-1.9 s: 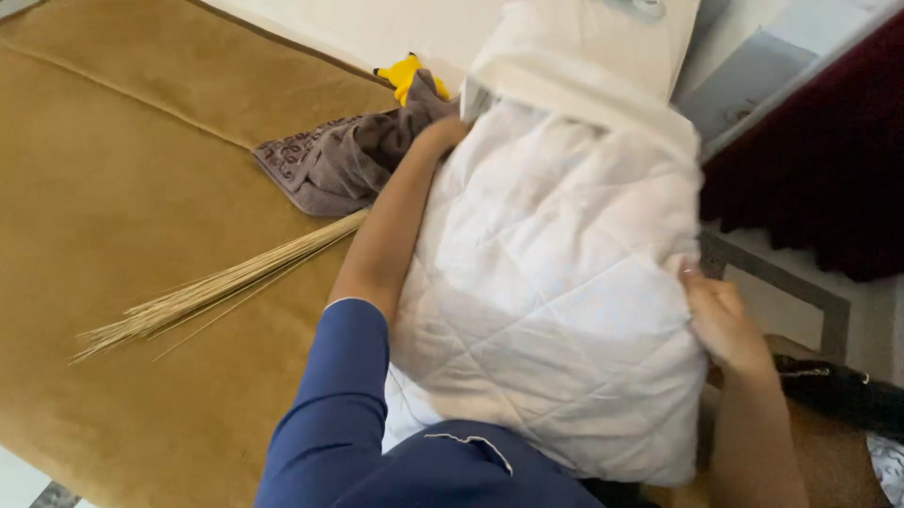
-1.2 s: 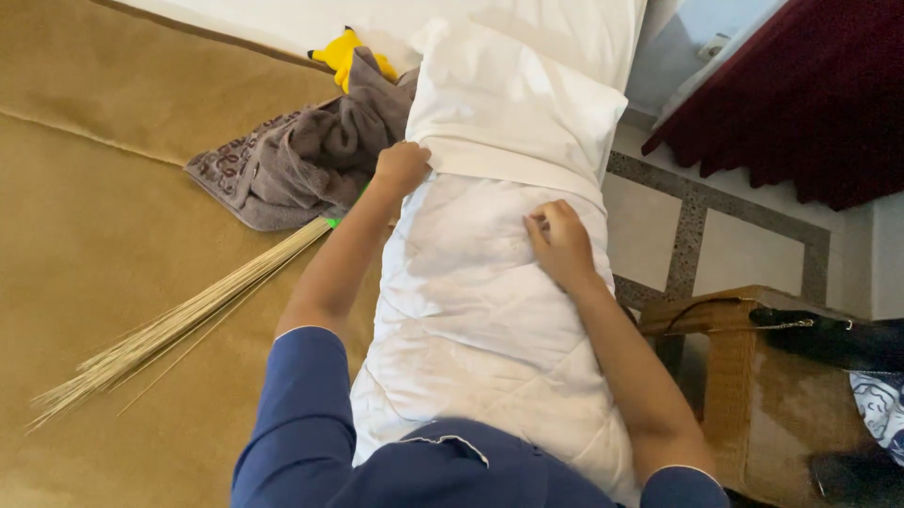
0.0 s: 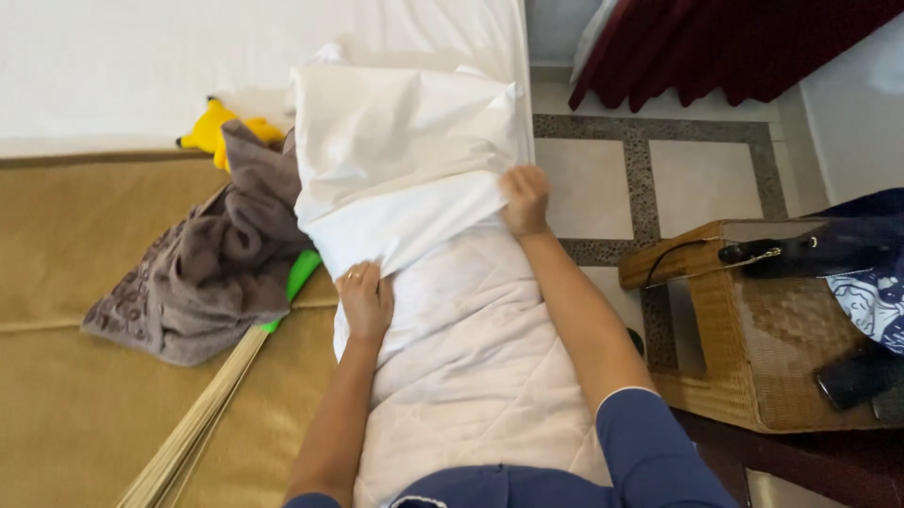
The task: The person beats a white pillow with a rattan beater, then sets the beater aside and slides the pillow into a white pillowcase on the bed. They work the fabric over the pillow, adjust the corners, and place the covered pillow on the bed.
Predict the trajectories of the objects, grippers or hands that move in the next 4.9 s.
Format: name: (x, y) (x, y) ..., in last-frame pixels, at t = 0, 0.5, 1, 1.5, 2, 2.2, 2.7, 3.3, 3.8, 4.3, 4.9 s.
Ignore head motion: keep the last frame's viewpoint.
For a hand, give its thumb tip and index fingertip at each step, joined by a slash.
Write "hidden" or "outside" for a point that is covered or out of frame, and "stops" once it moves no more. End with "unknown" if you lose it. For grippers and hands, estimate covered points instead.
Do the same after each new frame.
white quilted pillow: (466, 325) (463, 315) (467, 322) (480, 362) (512, 393) (495, 400) (567, 411) (572, 389) (553, 395) (517, 372) (481, 366)
white pillowcase: (407, 162) (414, 165) (418, 178) (487, 235) (514, 228) (530, 261) (663, 270) (643, 268) (642, 312) (561, 217) (449, 218)
left hand: (383, 276)/(381, 272) (381, 278)/(380, 275) (382, 286)/(379, 288) (397, 286)/(390, 281) (523, 307)/(509, 243) (514, 289)/(495, 238) (653, 335)/(678, 338) (605, 327)/(640, 318) (555, 222)/(567, 206) (373, 195)/(365, 199) (412, 336)/(403, 329)
right hand: (497, 186)/(501, 186) (546, 208)/(548, 201) (547, 261)/(549, 258) (596, 368)/(601, 362) (560, 367)/(552, 362) (552, 439)/(557, 433) (663, 448)/(670, 458) (677, 345)/(671, 334) (662, 485)/(621, 436) (700, 336)/(716, 342) (472, 298)/(457, 284)

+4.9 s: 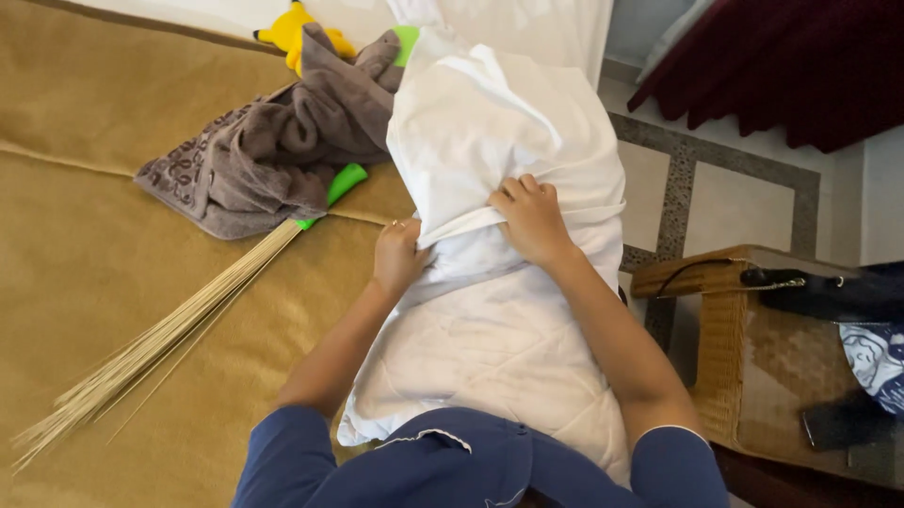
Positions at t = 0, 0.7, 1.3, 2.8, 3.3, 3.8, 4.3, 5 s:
white quilted pillow: (492, 289) (498, 291) (493, 290) (495, 281) (487, 291) (492, 280) (481, 265) (486, 312)
white pillowcase: (501, 141) (530, 149) (542, 141) (510, 150) (518, 161) (520, 150) (479, 132) (489, 194)
left hand: (435, 247)/(429, 236) (448, 182)/(447, 163) (485, 163)/(498, 161) (483, 246)/(478, 255) (469, 221)/(452, 180) (447, 204)/(441, 191) (378, 184)/(372, 169) (390, 273)/(391, 252)
right hand: (501, 223)/(491, 205) (578, 236)/(580, 236) (486, 224)/(533, 181) (530, 151)/(539, 140) (492, 244)/(489, 226) (523, 240)/(522, 212) (591, 171)/(602, 161) (605, 299)/(607, 281)

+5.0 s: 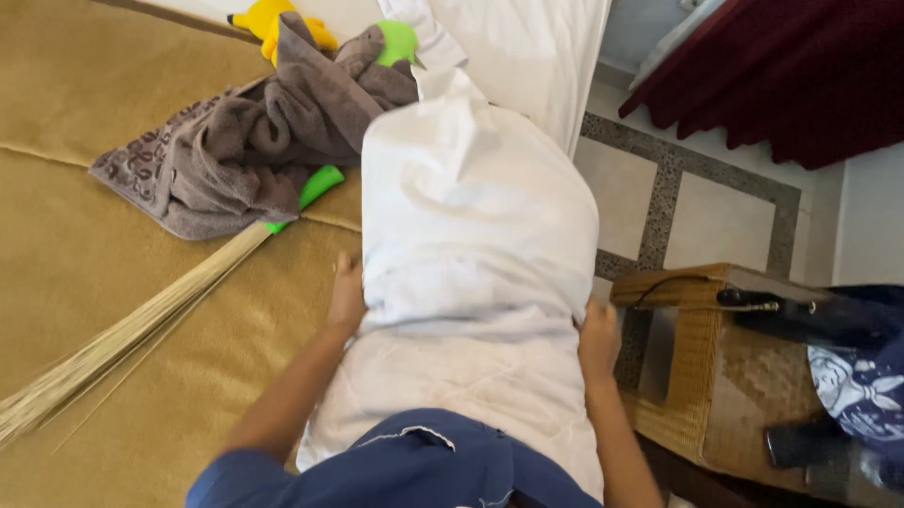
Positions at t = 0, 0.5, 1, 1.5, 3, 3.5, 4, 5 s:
white quilted pillow: (469, 325) (479, 315) (470, 340) (482, 340) (477, 255) (468, 275) (456, 295) (475, 275)
white pillowcase: (477, 205) (475, 165) (524, 220) (507, 205) (490, 150) (480, 172) (458, 159) (515, 45)
left hand: (373, 280)/(375, 258) (452, 222)/(457, 189) (453, 241)/(468, 218) (486, 319)/(502, 303) (390, 182)/(394, 177) (383, 239)/(391, 224) (371, 280)/(360, 296) (621, 229)/(606, 162)
right hand: (588, 316)/(591, 298) (575, 245)/(577, 241) (520, 383)/(523, 383) (533, 294)/(539, 279) (591, 231)/(591, 215) (590, 292)/(588, 276) (542, 224)/(563, 177) (579, 238)/(564, 199)

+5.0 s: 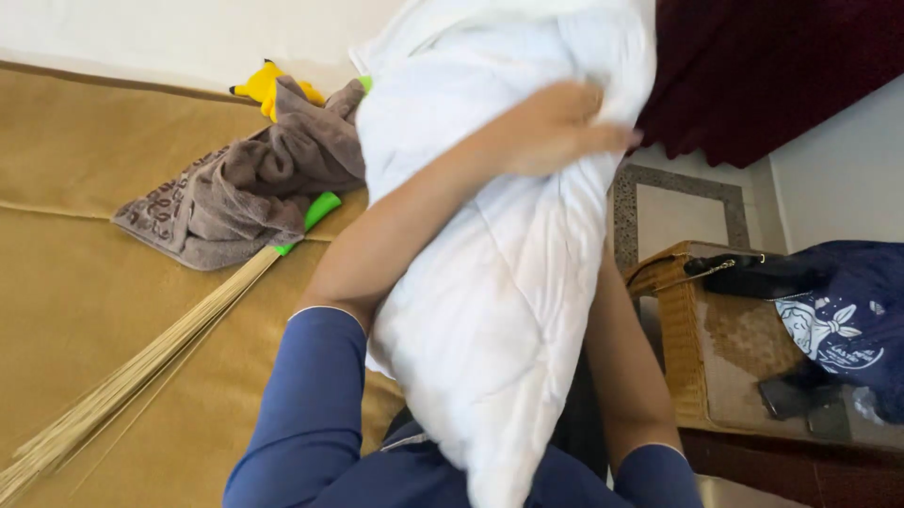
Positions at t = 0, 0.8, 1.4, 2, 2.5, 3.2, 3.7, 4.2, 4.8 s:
white quilted pillow: (501, 219) (477, 244) (505, 261) (504, 270) (508, 268) (483, 251) (478, 257) (489, 267) (501, 289)
white pillowcase: (516, 17) (486, 99) (477, 131) (492, 134) (505, 139) (474, 142) (470, 148) (485, 162) (502, 170)
left hand: (624, 127)/(600, 91) (408, 214)/(393, 229) (476, 270)/(461, 279) (461, 215)/(438, 174) (453, 209)/(455, 155) (375, 208)/(380, 194) (380, 192)/(371, 165) (396, 249)/(399, 236) (397, 250)/(402, 237)
right hand: (584, 172)/(562, 155) (545, 225)/(565, 215) (547, 200)/(563, 182) (484, 176)/(493, 188) (483, 224)/(485, 211) (570, 170)/(571, 158) (566, 223)/(571, 214) (589, 239)/(587, 232) (618, 271)/(622, 248)

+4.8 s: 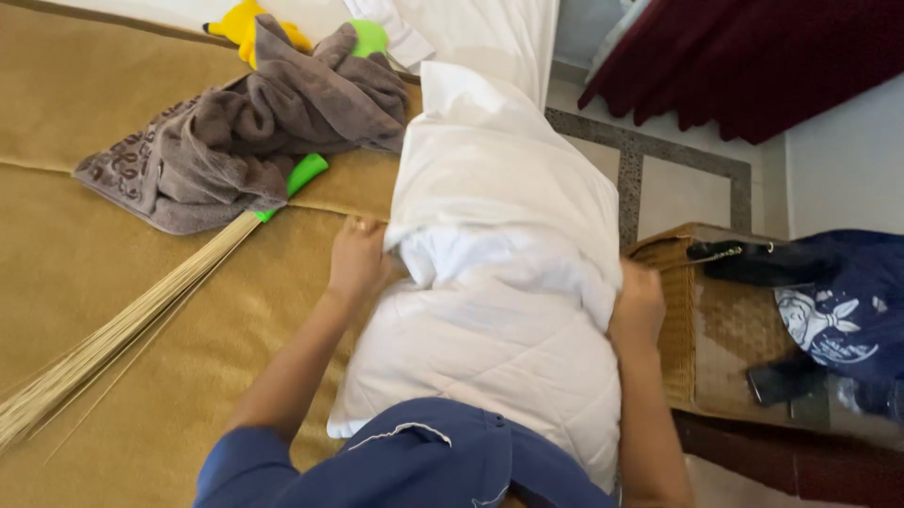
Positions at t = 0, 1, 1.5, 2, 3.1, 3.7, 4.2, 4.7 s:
white quilted pillow: (492, 296) (497, 317) (500, 332) (502, 306) (464, 294) (461, 297) (486, 306) (477, 318)
white pillowcase: (501, 169) (508, 202) (517, 208) (536, 186) (495, 169) (459, 186) (529, 171) (521, 206)
left hand: (383, 251)/(390, 237) (479, 301)/(480, 286) (493, 326)/(494, 285) (496, 242)/(512, 226) (376, 163)/(377, 153) (374, 304)/(368, 281) (483, 246)/(487, 232) (453, 207)/(452, 137)
right hand: (616, 283)/(623, 259) (546, 288)/(572, 258) (511, 320)/(506, 315) (544, 252)/(555, 247) (483, 270)/(485, 248) (519, 261)/(531, 252) (513, 245)/(521, 231) (462, 343)/(462, 324)

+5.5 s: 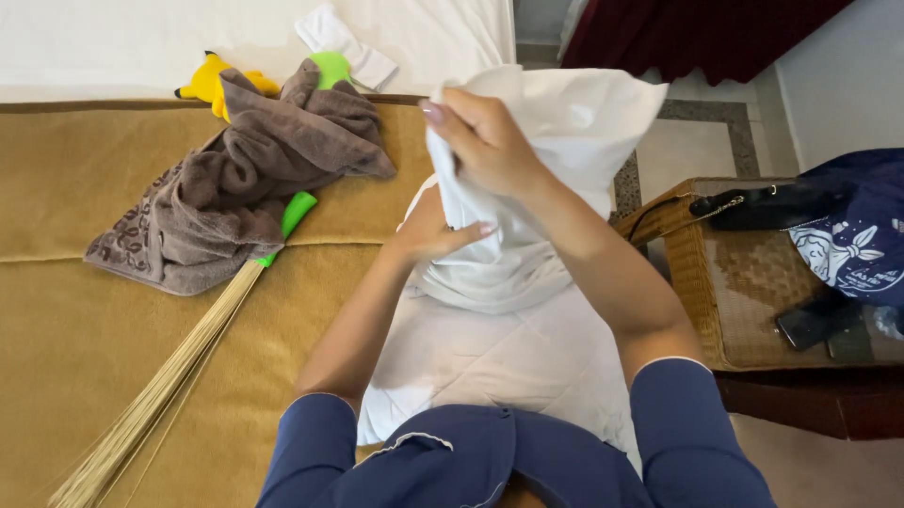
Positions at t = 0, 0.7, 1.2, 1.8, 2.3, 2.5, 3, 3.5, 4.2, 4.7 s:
white quilted pillow: (497, 289) (468, 280) (463, 281) (466, 281) (449, 270) (449, 270) (455, 286) (466, 286) (477, 289) (469, 287)
white pillowcase: (537, 162) (450, 183) (445, 177) (440, 164) (426, 155) (425, 161) (417, 192) (464, 172) (460, 171) (449, 170)
left hand: (489, 231)/(482, 180) (368, 223)/(384, 232) (387, 256)/(353, 221) (435, 264)/(422, 242) (326, 217)/(322, 197) (347, 240)/(343, 222) (373, 300)/(370, 287) (402, 247)/(403, 206) (465, 274)/(467, 224) (460, 279)/(459, 257)
right hand: (430, 112)/(448, 140) (463, 223)/(469, 186) (481, 252)/(499, 255) (494, 228)/(499, 214) (477, 228)/(479, 214) (480, 222)/(486, 211) (512, 204)/(502, 188) (519, 293)/(522, 283) (514, 273)/(509, 271) (495, 269)/(499, 253)

